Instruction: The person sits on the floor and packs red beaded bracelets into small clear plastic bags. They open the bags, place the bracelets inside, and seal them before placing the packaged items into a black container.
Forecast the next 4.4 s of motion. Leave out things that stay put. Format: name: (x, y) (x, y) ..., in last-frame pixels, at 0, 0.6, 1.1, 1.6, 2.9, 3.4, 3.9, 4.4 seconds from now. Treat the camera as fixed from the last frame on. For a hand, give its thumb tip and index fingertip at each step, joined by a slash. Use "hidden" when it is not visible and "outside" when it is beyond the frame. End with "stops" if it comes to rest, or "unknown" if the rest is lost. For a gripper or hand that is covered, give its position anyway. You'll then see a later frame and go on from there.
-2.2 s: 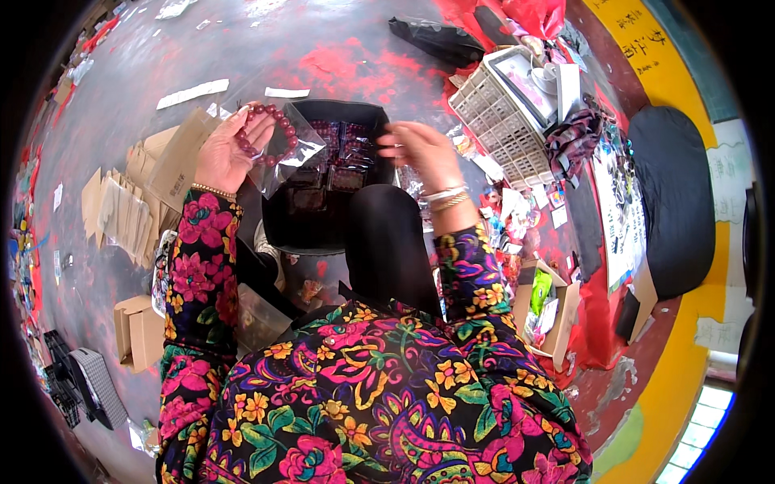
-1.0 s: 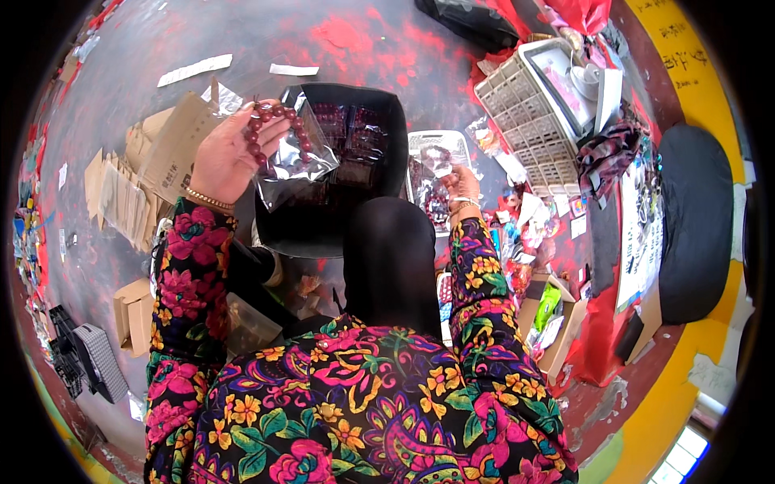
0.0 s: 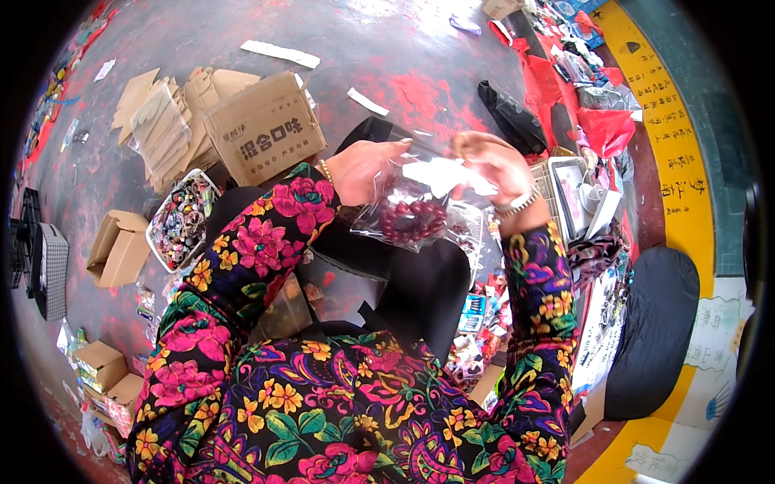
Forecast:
red bead bracelet in clear bag: (404, 215) (408, 187) (402, 139) (439, 175) (459, 211) (506, 307) (461, 317) (461, 302)
red bead bracelet in clear bag: (426, 212) (413, 190) (407, 140) (445, 177) (466, 214) (506, 310) (461, 320) (461, 304)
left hand: (398, 188)/(410, 154) (400, 140)/(416, 145) (366, 109)/(388, 102) (381, 111)/(402, 113) (421, 170)/(437, 174) (397, 145)/(408, 156) (384, 143)/(392, 155) (375, 149)/(385, 158)
right hand: (473, 149)/(456, 157) (463, 112)/(458, 110) (434, 161)/(417, 147) (472, 182)/(457, 174) (498, 218)/(487, 201) (511, 312)/(510, 307) (471, 325)/(466, 321) (468, 302)/(471, 304)

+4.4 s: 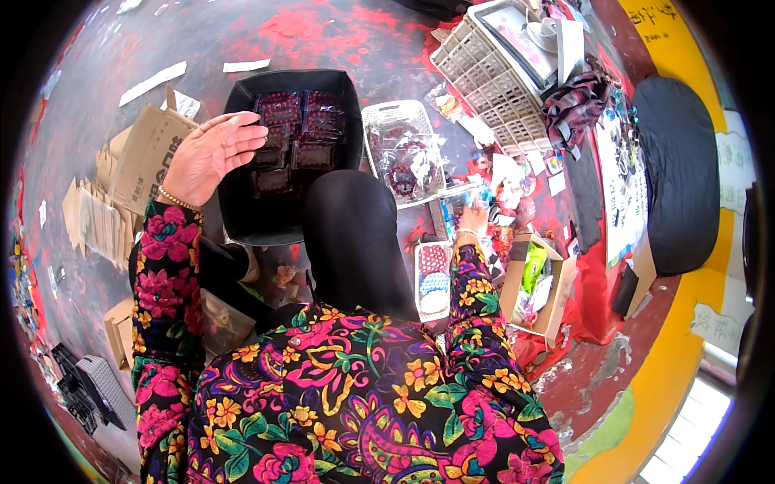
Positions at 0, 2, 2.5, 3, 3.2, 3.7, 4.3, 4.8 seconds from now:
red bead bracelet in clear bag: (404, 177) (200, 94) (223, 115) (205, 107) (203, 105) (259, 85) (269, 138) (252, 156)
left hand: (230, 119)/(254, 116) (214, 82)/(236, 68) (241, 94)/(260, 91) (214, 84)/(238, 81) (212, 85)/(231, 80) (242, 91)/(257, 92) (289, 130)/(291, 107) (284, 130)/(297, 127)
right hand: (468, 206)/(475, 207) (293, 56)/(288, 58) (320, 42)/(329, 24) (275, 98)/(274, 110) (277, 106)/(275, 113) (314, 87)/(320, 90) (337, 140)/(347, 133) (338, 55)/(338, 52)

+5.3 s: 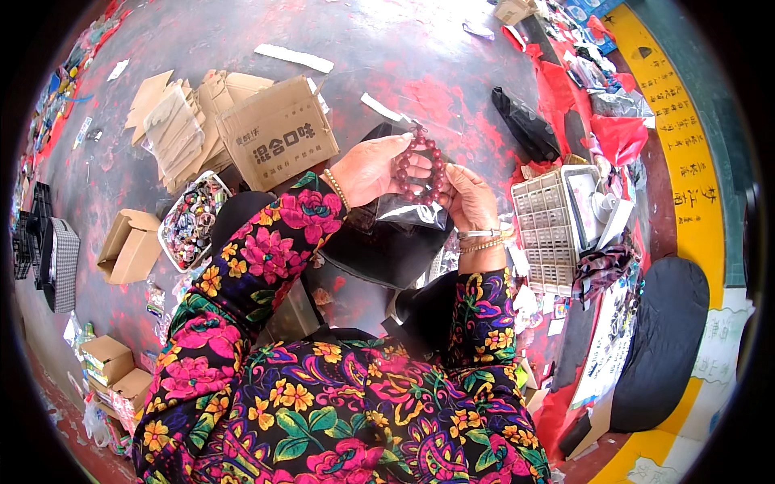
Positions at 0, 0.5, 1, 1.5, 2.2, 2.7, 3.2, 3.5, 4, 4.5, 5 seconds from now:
red bead bracelet in clear bag: (418, 173) (406, 175) (402, 184) (400, 188) (404, 189) (416, 182) (416, 165) (424, 164) (415, 137) (415, 143) (409, 148)
left hand: (407, 139)/(429, 151) (399, 138)/(415, 146) (401, 141)/(408, 143) (400, 143)/(405, 143) (403, 148)/(404, 149) (415, 162)/(413, 166) (408, 153)/(409, 153) (412, 167)/(411, 161) (404, 150)/(405, 144) (399, 133)/(412, 132) (396, 132)/(410, 123)
right hand: (450, 167)/(445, 167) (433, 175)/(430, 171) (435, 170)/(419, 172) (428, 172)/(412, 172) (430, 164)/(416, 162) (446, 163)/(434, 157) (437, 167)/(430, 161) (437, 167)/(437, 162) (435, 171)/(431, 168) (434, 172)/(428, 171) (427, 183)/(425, 180)

